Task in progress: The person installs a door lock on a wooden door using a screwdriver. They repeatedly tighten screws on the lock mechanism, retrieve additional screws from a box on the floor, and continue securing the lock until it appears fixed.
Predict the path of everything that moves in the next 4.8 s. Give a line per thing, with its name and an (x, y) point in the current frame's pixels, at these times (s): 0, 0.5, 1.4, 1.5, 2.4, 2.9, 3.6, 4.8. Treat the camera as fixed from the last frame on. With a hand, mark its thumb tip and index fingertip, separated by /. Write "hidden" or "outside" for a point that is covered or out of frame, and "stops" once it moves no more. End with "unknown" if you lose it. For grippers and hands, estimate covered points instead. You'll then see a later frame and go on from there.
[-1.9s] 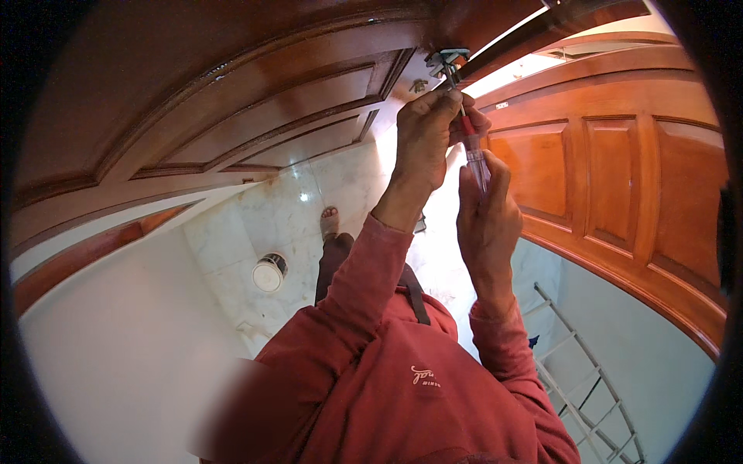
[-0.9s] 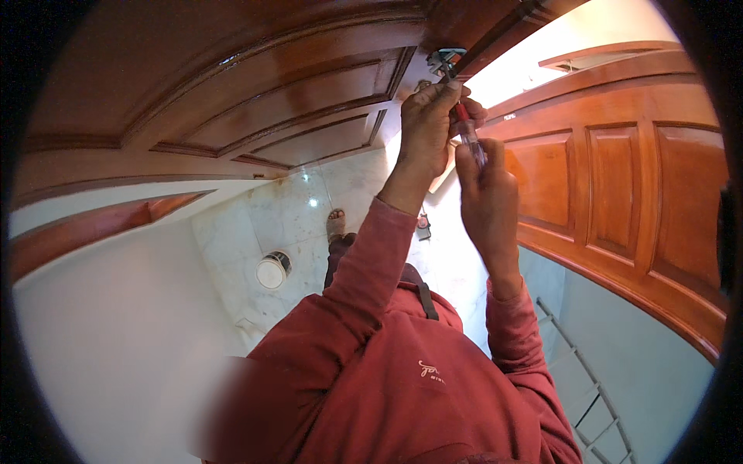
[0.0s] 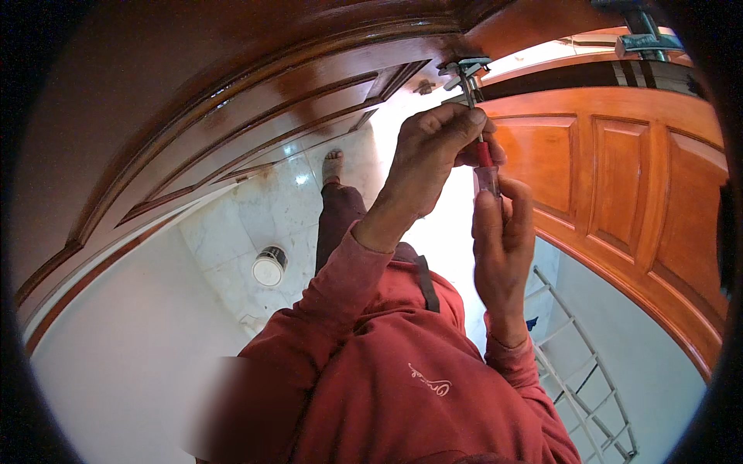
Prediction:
left hand: (478, 117)/(492, 128) (481, 109)/(488, 119) (479, 103)/(483, 119) (485, 107)/(487, 122) (481, 102)/(482, 110) (480, 108)/(491, 118) (479, 113)/(485, 118) (462, 84)/(452, 89)
right hand: (480, 199)/(484, 178) (485, 189)/(486, 172) (499, 184)/(474, 178) (512, 183)/(479, 177) (518, 172)/(483, 164) (477, 184)/(492, 158) (506, 186)/(493, 178) (472, 199)/(478, 189)

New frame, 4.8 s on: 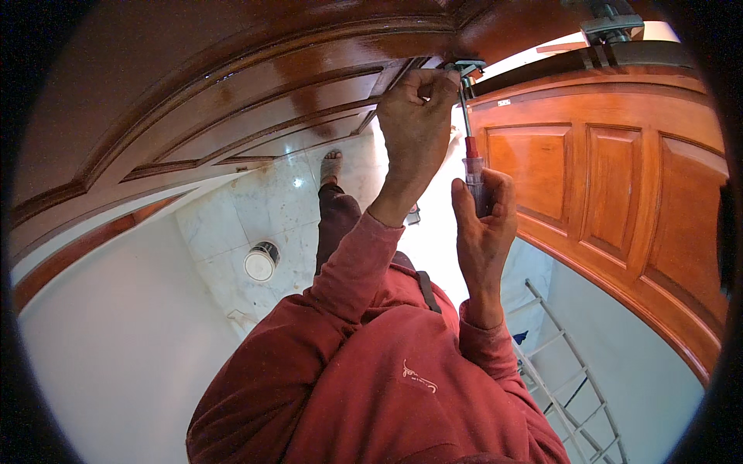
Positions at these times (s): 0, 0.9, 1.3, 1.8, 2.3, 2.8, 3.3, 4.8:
screwdriver with red and clear handle: (471, 151) (509, 100) (503, 97) (505, 96) (508, 97) (503, 89) (495, 100) hidden
left hand: (457, 77)/(448, 83) (470, 93)/(458, 100) (468, 96)/(456, 103) (461, 98)/(452, 106) (467, 103)/(455, 105) (463, 105)/(448, 107) (463, 88)/(448, 92) (470, 124)/(457, 113)
right hand: (463, 182)/(469, 176) (501, 105)/(486, 108) (500, 100)/(481, 104) (499, 100)/(484, 103) (498, 104)/(483, 109) (493, 97)/(484, 95) (495, 89)/(483, 83) (508, 91)/(491, 83)

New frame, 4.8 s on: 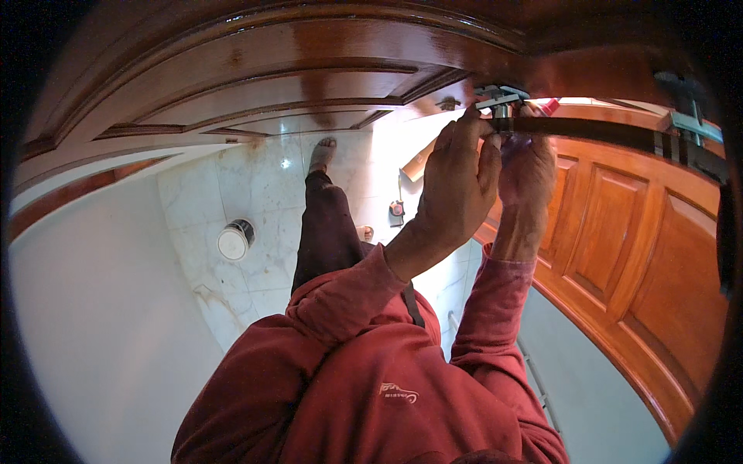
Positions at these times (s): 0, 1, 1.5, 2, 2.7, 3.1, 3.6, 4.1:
screwdriver with red and clear handle: hidden hidden (459, 250) (385, 275) (380, 246) (391, 247) stops
left hand: (497, 142)/(486, 126) (487, 157)/(482, 130) (397, 223)/(401, 215) (390, 213)/(385, 214) (424, 162)/(425, 160) (428, 156)/(430, 152) (416, 157)/(417, 155) (428, 159)/(427, 155)
right hand: (540, 117)/(523, 103) (533, 119)/(516, 110) (456, 249)/(451, 245) (384, 269)/(381, 271) (378, 241)/(376, 242) (389, 242)/(387, 243) stops

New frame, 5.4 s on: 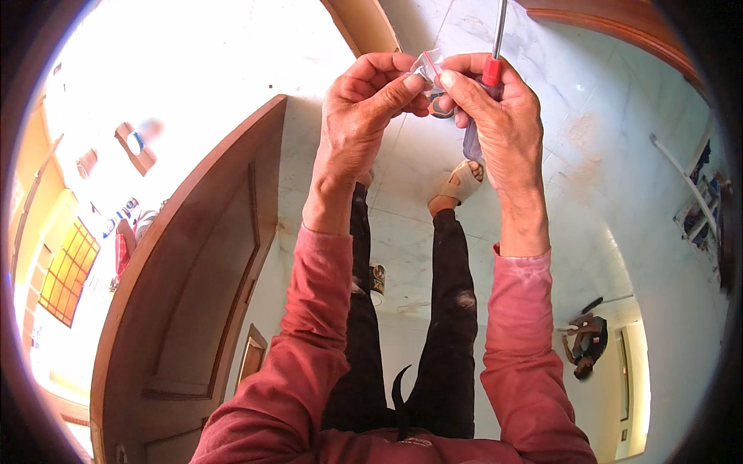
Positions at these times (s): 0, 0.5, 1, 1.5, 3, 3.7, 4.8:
screwdriver with red and clear handle: (491, 77) (489, 68) (458, 77) (446, 93) (468, 81) (441, 76) outside
small clear plastic screw bag: (427, 71) (421, 77) (411, 81) (402, 95) (421, 87) (354, 21) hidden
left hand: (411, 76)/(416, 67) (384, 72)/(403, 59) (398, 90)/(401, 83) (376, 84)/(373, 72) (388, 93)/(396, 81) (348, 43)/(356, 50) outside
right hand: (451, 74)/(449, 72) (447, 65)/(446, 65) (421, 76)/(422, 79) (416, 91)/(408, 96) (427, 76)/(432, 76) (417, 71)/(423, 66) outside

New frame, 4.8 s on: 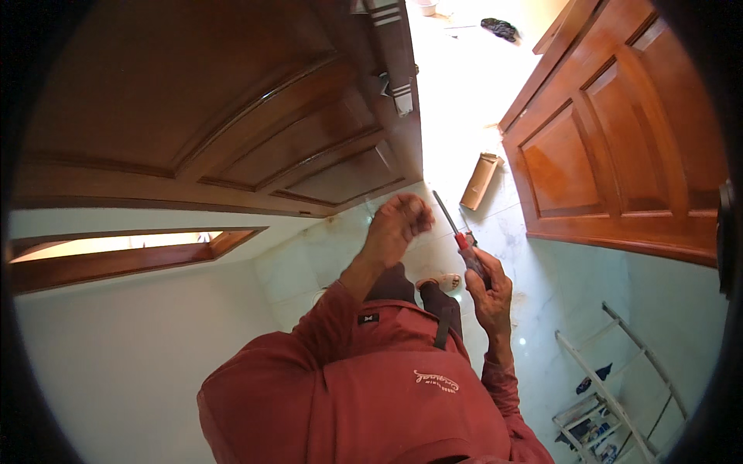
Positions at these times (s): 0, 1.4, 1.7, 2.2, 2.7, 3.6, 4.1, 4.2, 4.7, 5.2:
screwdriver with red and clear handle: (462, 242) (405, 196) (404, 191) (399, 184) (401, 171) (412, 163) (431, 178) (431, 170) (413, 151) (400, 137)
small metal screw: hidden (364, 132) (366, 129) (375, 120) (377, 109) (386, 100) (385, 115) (384, 118) (383, 132) hidden
left hand: (413, 203)/(419, 203) (352, 128)/(366, 130) (355, 121)/(369, 124) (367, 111)/(380, 117) (368, 101)/(380, 107) (378, 95)/(390, 98) (381, 103)/(388, 104) (382, 114)/(391, 115) (372, 126)/(378, 130) (391, 122)/(395, 115)
right hand: (469, 273)/(473, 253) (405, 233)/(423, 213) (407, 227)/(423, 206) (404, 216)/(415, 202) (401, 205)/(415, 189) (412, 195)/(425, 179) (403, 190)/(424, 166) (394, 173)/(410, 156) (380, 141)/(392, 134) (401, 127)/(405, 111)

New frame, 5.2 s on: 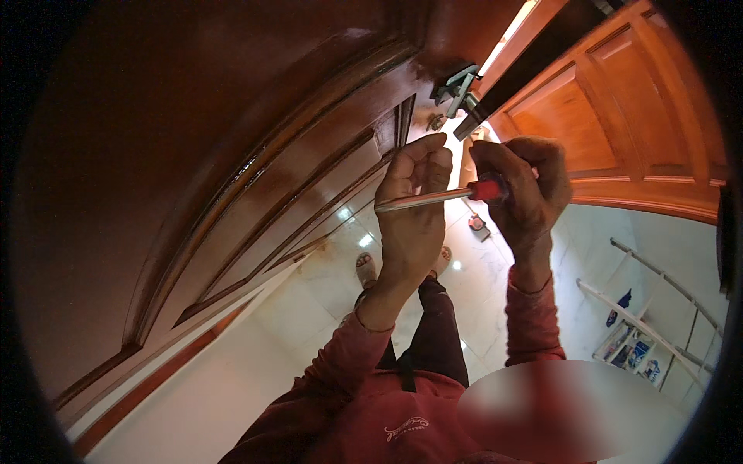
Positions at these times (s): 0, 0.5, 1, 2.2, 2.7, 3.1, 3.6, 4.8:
screwdriver with red and clear handle: (481, 190) (463, 137) (454, 127) (431, 118) (431, 142) (445, 137) (496, 173) (509, 160)
left hand: (449, 160)/(444, 145) (440, 135)/(448, 118) (405, 155)/(408, 139) (407, 134)/(430, 102) (415, 123)/(431, 94) (428, 124)/(427, 88) (430, 115)/(438, 84) (426, 114)/(438, 85)
right hand: (473, 170)/(484, 147) (471, 131)/(475, 109) (438, 122)/(459, 102) (432, 140)/(449, 84) (445, 161)/(447, 94) (443, 153)/(448, 86) (498, 219)/(514, 181) (529, 216)/(536, 168)

